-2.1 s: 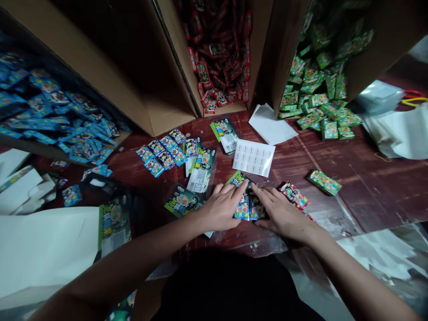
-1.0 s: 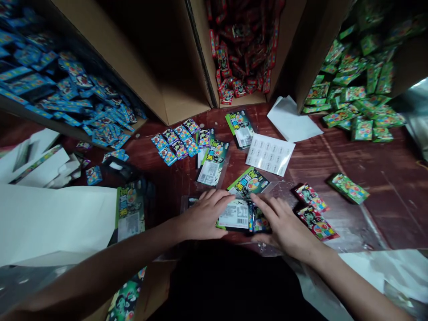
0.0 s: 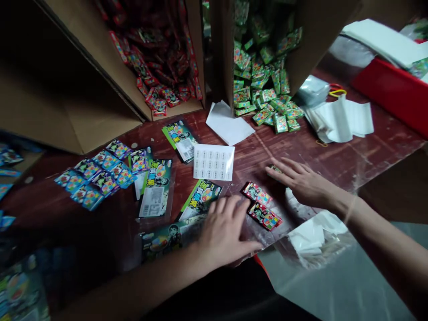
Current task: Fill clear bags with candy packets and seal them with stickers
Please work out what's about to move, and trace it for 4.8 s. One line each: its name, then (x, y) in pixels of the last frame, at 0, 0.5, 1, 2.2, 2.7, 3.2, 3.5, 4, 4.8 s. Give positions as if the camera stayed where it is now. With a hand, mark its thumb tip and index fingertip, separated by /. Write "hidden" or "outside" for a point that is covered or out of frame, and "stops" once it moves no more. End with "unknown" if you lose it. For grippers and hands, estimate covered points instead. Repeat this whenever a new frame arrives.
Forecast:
clear bag with green printed card: (175, 239) (175, 239) (175, 239) (186, 252) (189, 251) (188, 239) (192, 235) (212, 227) (204, 226)
red candy packet: (265, 217) (251, 232) (251, 232) (243, 231) (229, 249) hidden hidden hidden hidden
green candy packet: (276, 170) (290, 195) (278, 234) (255, 234) (240, 245) (227, 226) (229, 223) (214, 190) hidden
left hand: (260, 248)/(249, 203) (247, 241)/(258, 206) (256, 247)/(259, 206) (204, 271)/(204, 229) (213, 267)/(209, 227) (207, 257)/(206, 217) (208, 248)/(206, 210) (213, 210)/(196, 185) (194, 195)/(199, 191)
right hand: (296, 183)/(269, 169) (293, 204)/(279, 179) (276, 249)/(278, 226) (252, 247)/(243, 223) (237, 261)/(223, 237) (241, 238)/(224, 217) (241, 234)/(224, 213) (224, 203)/(220, 188) (219, 199)/(216, 189)

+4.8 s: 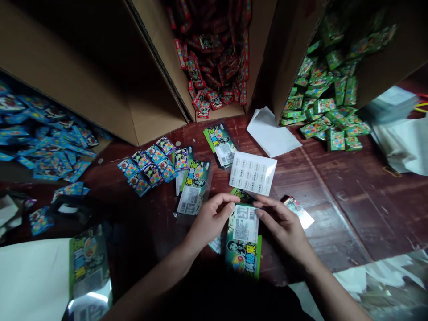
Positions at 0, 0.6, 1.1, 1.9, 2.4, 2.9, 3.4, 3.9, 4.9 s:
clear bag with green printed card: (243, 239) (245, 245) (238, 225) (238, 225) (238, 225) (238, 225) (238, 225) (238, 238) (240, 225)
white sticker sheet: (253, 173) (253, 173) (251, 174) (258, 169) (259, 167) (258, 166) (258, 175) stops
left hand: (235, 204)/(238, 199) (242, 214)/(241, 208) (243, 177)/(248, 157) (254, 149)/(249, 151) (253, 146)/(248, 153) (254, 146)/(247, 150) (254, 152)/(251, 156) (229, 206)/(233, 206) (221, 204)/(214, 179)
right hand: (261, 214)/(257, 202) (261, 214)/(257, 212) (260, 173)/(261, 156) (278, 156)/(277, 159) (293, 153)/(284, 160) (293, 149)/(281, 155) (285, 156)/(283, 139) (269, 199)/(266, 173) (282, 221)/(301, 188)

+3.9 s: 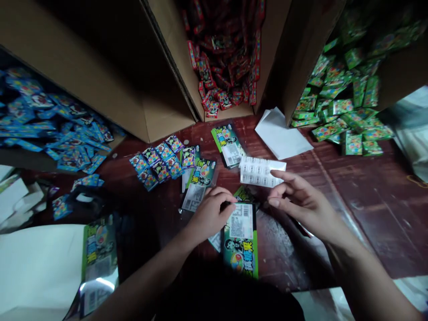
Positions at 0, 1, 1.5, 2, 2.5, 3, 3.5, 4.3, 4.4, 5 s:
clear bag with green printed card: (240, 239) (243, 224) (271, 247) (251, 274) (250, 276) (249, 284) (248, 296) (180, 311) (171, 284) (91, 270)
left hand: (233, 206)/(237, 206) (225, 203)/(218, 178) (244, 268)/(237, 242) (245, 248)/(243, 220) (241, 228)/(243, 221) (246, 228)/(244, 228) (245, 250)/(242, 238) (181, 280)/(179, 256) (156, 294)/(122, 276) (118, 302)/(115, 285)
right hand: (274, 201)/(273, 175) (287, 224)/(309, 192) (288, 224)/(333, 193) (270, 243)/(295, 210) (271, 243)/(293, 206) (268, 232)/(286, 193) (277, 253)/(275, 219) (208, 258)/(198, 242) (181, 236)/(176, 224) (105, 269)/(124, 245)

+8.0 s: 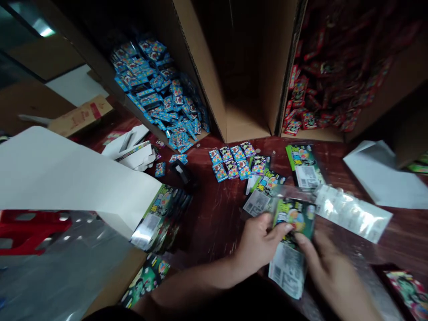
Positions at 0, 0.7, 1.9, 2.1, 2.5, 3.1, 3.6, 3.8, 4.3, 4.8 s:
clear bag with green printed card: (292, 245) (239, 223) (270, 240) (272, 238) (272, 238) (272, 241) (275, 246) (275, 241) (283, 249) (288, 245)
blue candy packet: (244, 169) (242, 168) (320, 253) (321, 252) (342, 261) (318, 256) (315, 276) (316, 267) hidden hidden
purple candy packet: (259, 166) (254, 168) (342, 270) (347, 270) (364, 279) (341, 273) (332, 289) (335, 282) (325, 275) hidden
left hand: (291, 226)/(287, 226) (227, 234)/(251, 218) (266, 260)/(283, 231) (300, 276)/(312, 232) (337, 279)/(363, 237) (283, 277)/(300, 229) (280, 267)/(299, 237) (283, 268)/(302, 238) (291, 282)/(309, 244) (320, 127)/(316, 118)
right hand: (296, 236)/(295, 235) (247, 181)/(242, 158) (324, 278)/(322, 245) (334, 290)/(345, 234) (361, 299)/(375, 255) (326, 291)/(339, 246) (315, 293)/(316, 255) (331, 309)/(335, 255) (324, 300)/(332, 253) (423, 309)/outside

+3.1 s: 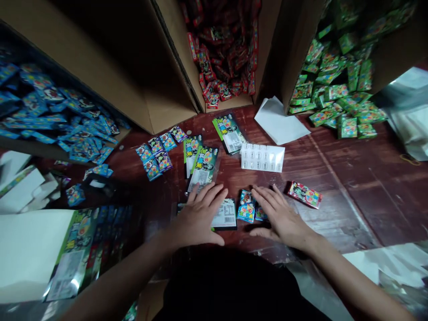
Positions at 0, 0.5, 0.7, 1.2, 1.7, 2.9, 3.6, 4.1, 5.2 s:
clear bag with green printed card: (207, 215) (213, 217) (213, 213) (221, 216) (224, 210) (224, 210) (224, 210) (228, 215) (229, 214)
blue candy packet: (246, 207) (246, 222) (246, 215) hidden hidden hidden hidden hidden hidden
purple candy packet: (261, 210) (256, 224) (258, 217) (254, 215) hidden hidden hidden hidden hidden
red candy packet: hidden hidden hidden hidden (220, 83) (289, 213) (298, 231) (293, 226) (288, 224)
green candy packet: hidden hidden hidden hidden hidden (335, 234) (325, 235) (318, 231) (306, 231)
left hand: (227, 237)/(230, 192) (224, 231)/(231, 199) (226, 230)/(234, 199) (233, 237)/(240, 201) (227, 99)/(223, 92) (290, 221)/(292, 209) (290, 245)/(311, 208) (289, 252)/(296, 208) (285, 238)/(291, 201)
right hand: (255, 229)/(254, 192) (249, 234)/(243, 207) (260, 239)/(254, 200) (255, 236)/(253, 200) (305, 205)/(316, 176) (358, 226)/(334, 205) (320, 248)/(332, 211) (312, 248)/(324, 207) (317, 233)/(304, 208)

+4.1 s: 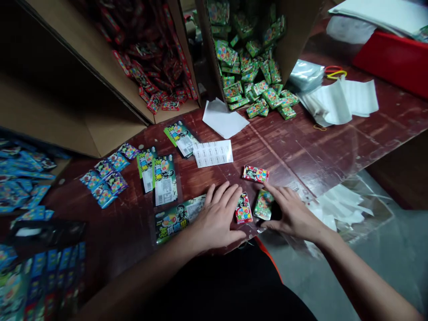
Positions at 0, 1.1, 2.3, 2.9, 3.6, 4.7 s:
clear bag with green printed card: (187, 218) (189, 217) (193, 222) (207, 211) (192, 220) (190, 216)
red candy packet: (243, 208) (240, 208) (221, 213) hidden hidden hidden
green candy packet: (264, 205) (255, 208) (233, 212) (215, 184) hidden hidden
left hand: (245, 232)/(242, 191) (241, 221)/(239, 187) (206, 237)/(206, 202) (213, 208)/(196, 181) (176, 193)/(180, 192) (186, 184)/(188, 186)
right hand: (263, 221)/(264, 183) (263, 207)/(250, 189) (239, 231)/(227, 196) (223, 199)/(221, 186) (200, 195)/(199, 191) (206, 146)/(202, 143)

